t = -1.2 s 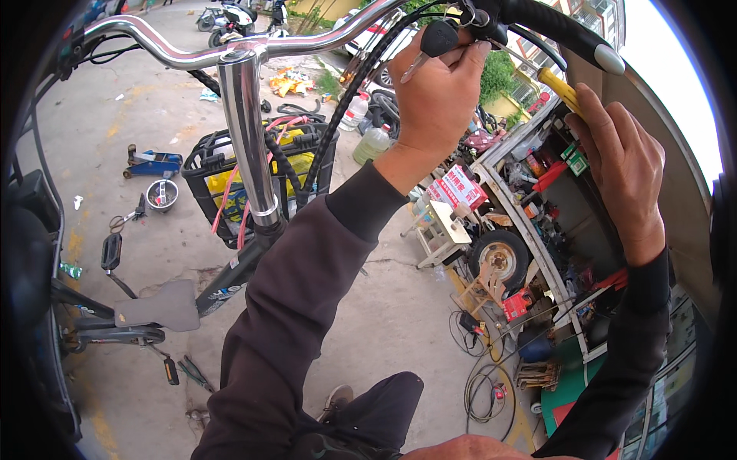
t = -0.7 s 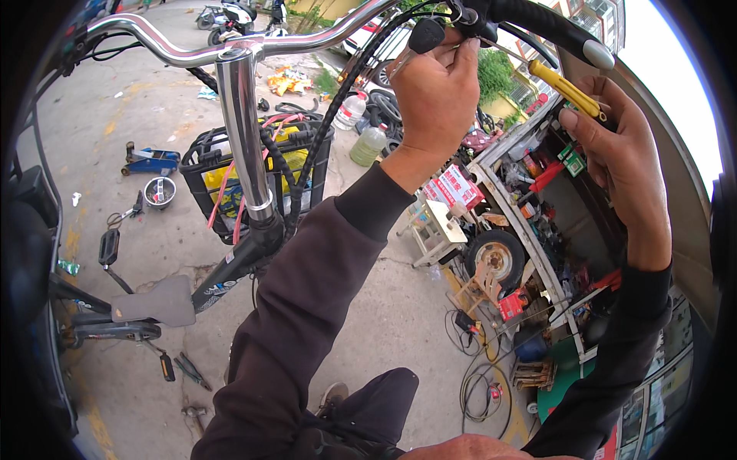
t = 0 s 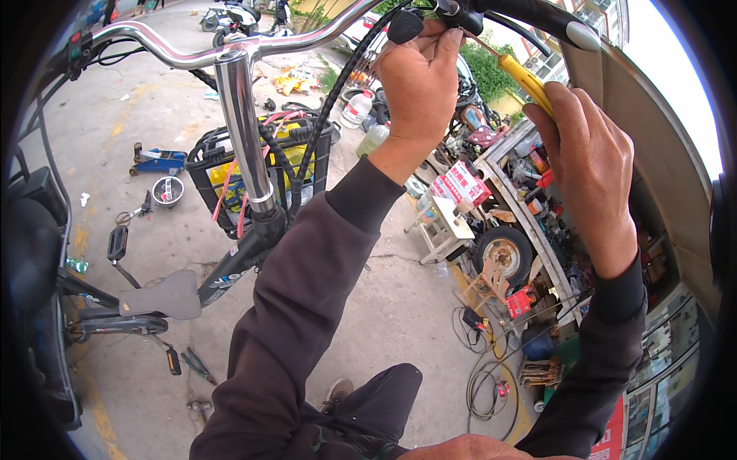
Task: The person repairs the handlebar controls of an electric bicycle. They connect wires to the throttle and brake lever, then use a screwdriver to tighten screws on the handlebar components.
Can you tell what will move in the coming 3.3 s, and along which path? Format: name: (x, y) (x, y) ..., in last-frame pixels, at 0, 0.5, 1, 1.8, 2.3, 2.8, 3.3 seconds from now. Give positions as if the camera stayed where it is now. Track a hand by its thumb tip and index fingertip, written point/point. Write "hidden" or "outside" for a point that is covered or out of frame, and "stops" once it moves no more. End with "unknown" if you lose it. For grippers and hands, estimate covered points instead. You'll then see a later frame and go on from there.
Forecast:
yellow-handled screwdriver: (521, 75) (530, 68) (533, 56) (539, 54) (532, 53) stops
right hand: (529, 106)/(552, 97) (539, 91)/(547, 91) (565, 68)/(560, 65) (570, 61)/(562, 66) (558, 74)/(567, 69) (569, 63)/(562, 55) (563, 63)/(558, 78)

